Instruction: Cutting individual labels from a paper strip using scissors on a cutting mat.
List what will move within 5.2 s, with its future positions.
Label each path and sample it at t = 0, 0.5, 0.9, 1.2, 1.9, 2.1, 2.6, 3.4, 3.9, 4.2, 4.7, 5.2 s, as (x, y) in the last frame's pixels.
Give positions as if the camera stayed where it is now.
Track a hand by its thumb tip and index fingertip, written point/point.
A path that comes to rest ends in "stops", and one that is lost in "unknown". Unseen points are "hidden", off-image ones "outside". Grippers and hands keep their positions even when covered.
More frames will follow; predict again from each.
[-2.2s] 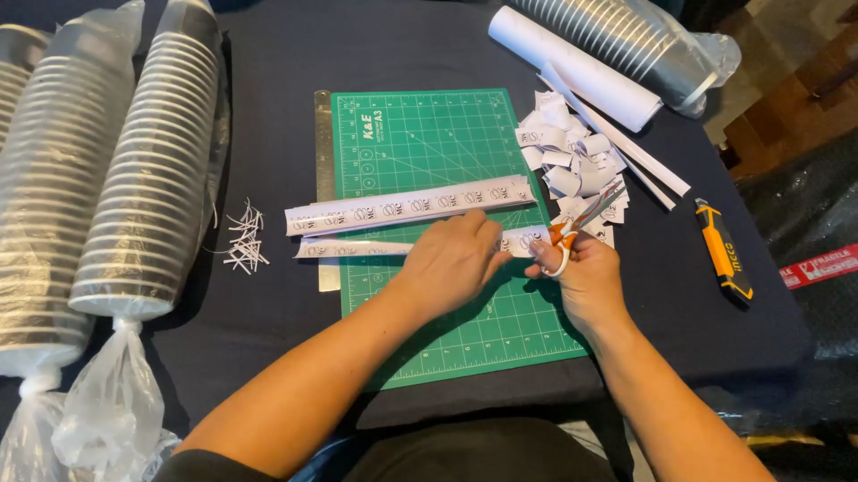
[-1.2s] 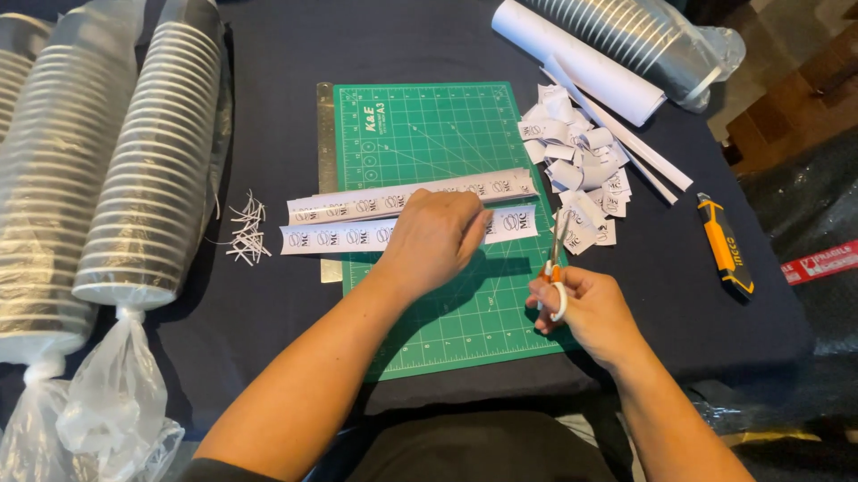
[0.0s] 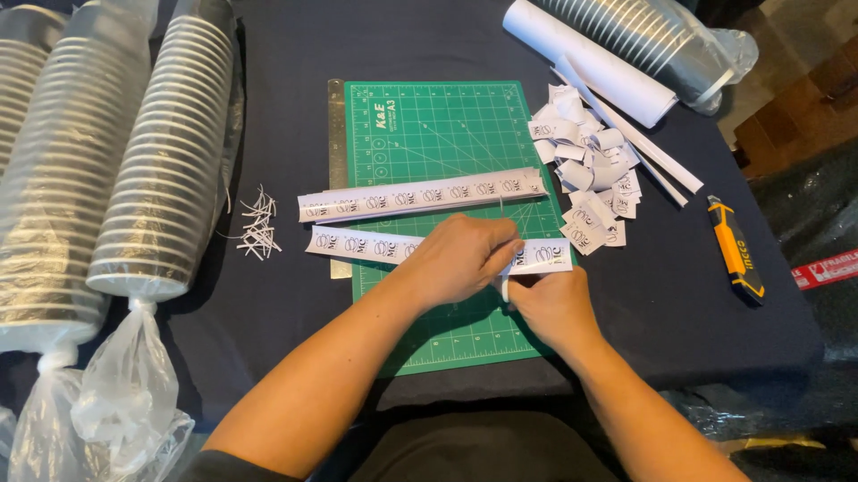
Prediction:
orange and white scissors: (507, 274) (498, 273) (545, 269) (549, 294) (542, 293) stops
paper strip of printed labels: (437, 252) (433, 254) (417, 239) (416, 237) (420, 239) stops
left hand: (515, 244)/(500, 260) (508, 244)/(500, 259) (496, 224)/(481, 245) (494, 225)/(474, 245) (501, 229)/(476, 253) stops
right hand: (507, 278)/(513, 285) (497, 283)/(512, 290) (523, 295)/(529, 279) (539, 318)/(525, 292) (535, 316)/(520, 290) (534, 317)/(522, 291) (530, 318)/(521, 291) stops

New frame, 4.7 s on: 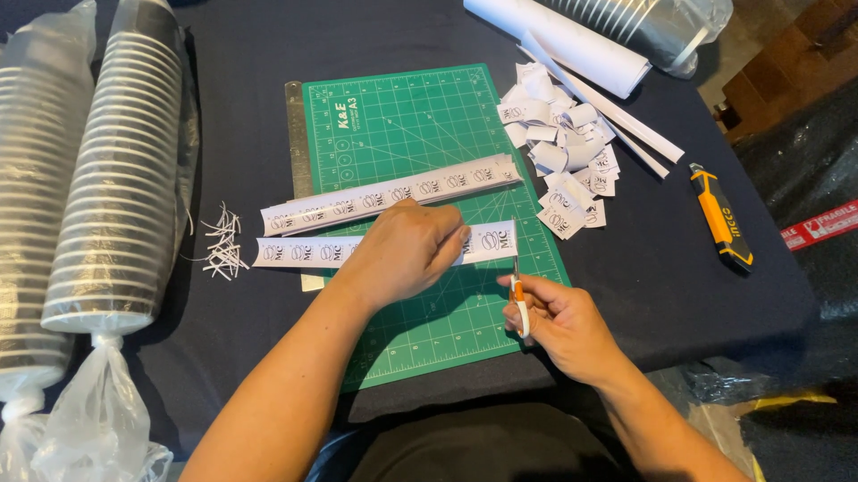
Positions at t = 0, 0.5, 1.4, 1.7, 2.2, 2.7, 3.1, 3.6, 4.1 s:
orange and white scissors: (517, 283) (517, 283) (516, 307) (499, 296) stops
right hand: (505, 311)/(500, 281) (508, 309)/(503, 283) (503, 333)/(492, 302) (487, 321)/(480, 294) stops

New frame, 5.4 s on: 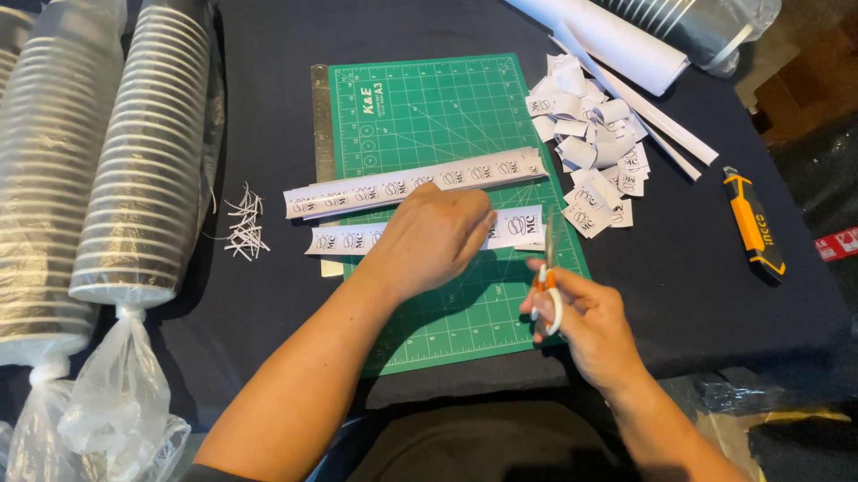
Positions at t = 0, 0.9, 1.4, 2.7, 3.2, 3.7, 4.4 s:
orange and white scissors: (547, 276) (515, 286) (515, 286) (538, 267) (579, 231) (524, 292) (521, 289)
paper strip of printed labels: (425, 234) (434, 239) (434, 239) (417, 243) (452, 241) (458, 238) (461, 240)
left hand: (488, 218)/(473, 232) (493, 224)/(479, 243) (493, 224)/(481, 244) (500, 231)/(486, 252) (495, 226)/(482, 242) (496, 223)/(479, 240) (501, 226)/(495, 241)
right hand: (532, 299)/(528, 270) (503, 312)/(497, 281) (503, 314)/(496, 278) (515, 292)/(517, 259) (551, 248)/(558, 224) (508, 318)/(503, 283) (507, 315)/(499, 284)

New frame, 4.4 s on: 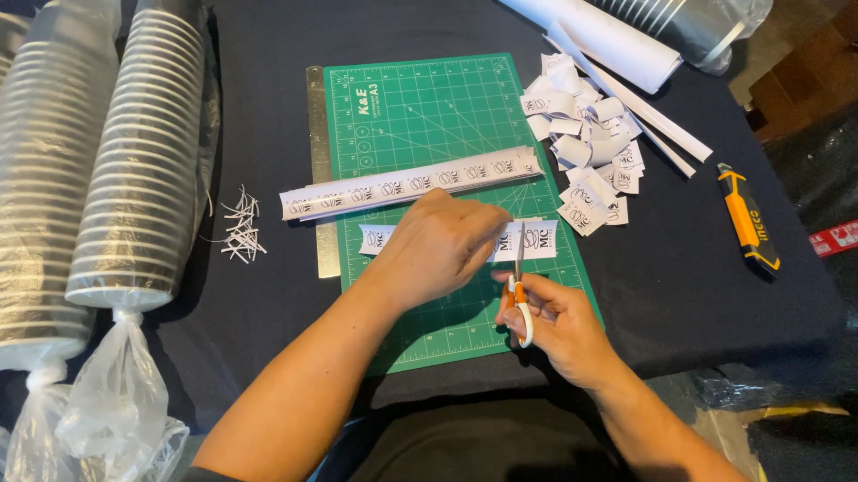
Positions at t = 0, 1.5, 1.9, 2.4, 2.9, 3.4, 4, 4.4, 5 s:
orange and white scissors: (519, 288) (516, 285) (515, 285) (538, 269) (577, 235) (518, 295) (515, 289) stops
paper strip of printed labels: (457, 240) (457, 239) (441, 240) (438, 244) (460, 241) (463, 239) (465, 240) (466, 241) (451, 242)
left hand: (497, 225)/(492, 239) (494, 227)/(496, 233) (495, 226)/(495, 235) (498, 230)/(499, 242) (492, 231)/(482, 240) (494, 230)/(478, 245) stops
right hand: (505, 314)/(497, 282) (500, 314)/(496, 277) (500, 314)/(496, 280) (513, 296)/(514, 260) (542, 248)/(553, 224) (502, 317)/(499, 283) (499, 313)/(496, 280) stops

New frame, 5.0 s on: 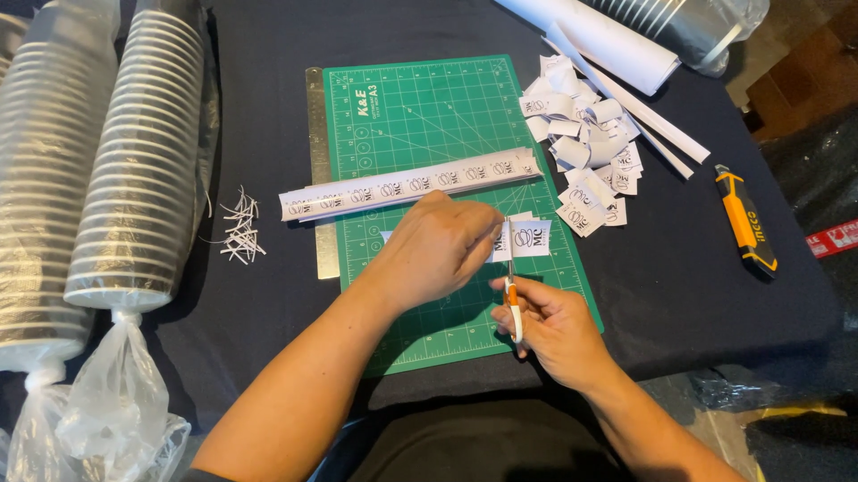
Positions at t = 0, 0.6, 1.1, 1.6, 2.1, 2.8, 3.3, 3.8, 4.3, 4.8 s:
orange and white scissors: (512, 288) (526, 279) (590, 235) (574, 254) (524, 288) (518, 283) stops
paper strip of printed labels: (450, 242) (448, 245) (485, 247) (488, 226) (494, 232) stops
left hand: (494, 227)/(476, 250) (494, 229)/(476, 252) (491, 235)/(485, 226) (479, 227)/(477, 227) (492, 223)/(475, 229) (498, 225)/(508, 209) stops
right hand: (493, 314)/(492, 285) (503, 301)/(502, 281) (549, 247)/(567, 224) (541, 265)/(551, 244) (506, 310)/(500, 281) (502, 305)/(496, 277) stops

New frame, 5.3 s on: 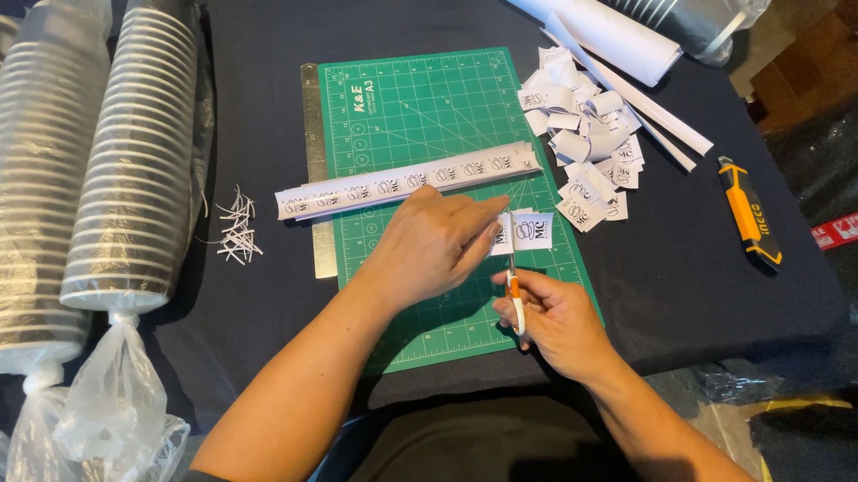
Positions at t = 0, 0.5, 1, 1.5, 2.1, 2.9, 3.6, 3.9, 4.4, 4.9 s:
orange and white scissors: (513, 281) (519, 278) (581, 230) (537, 290) (523, 287) (520, 287) (518, 288) (519, 288) (562, 256) (597, 227)
paper strip of printed labels: (489, 237) (489, 238) (500, 238) (505, 228) (509, 243) (508, 242) (508, 242) (496, 244) (502, 253) (527, 228)
left hand: (494, 223)/(508, 203) (490, 222)/(507, 202) (488, 239)/(505, 209) (486, 225)/(495, 216) (494, 238)/(510, 226) (496, 237)/(511, 226) (495, 237)/(513, 225) (494, 236)/(512, 227) (490, 249)/(517, 234) (494, 235)/(503, 219)
right hand: (496, 304)/(497, 281) (500, 300)/(500, 279) (542, 241)/(560, 216) (520, 308)/(512, 291) (503, 308)/(498, 285) (500, 312)/(498, 280) (499, 312)/(500, 286) (500, 312)/(501, 290) (528, 270)/(533, 247) (559, 230)/(576, 211)

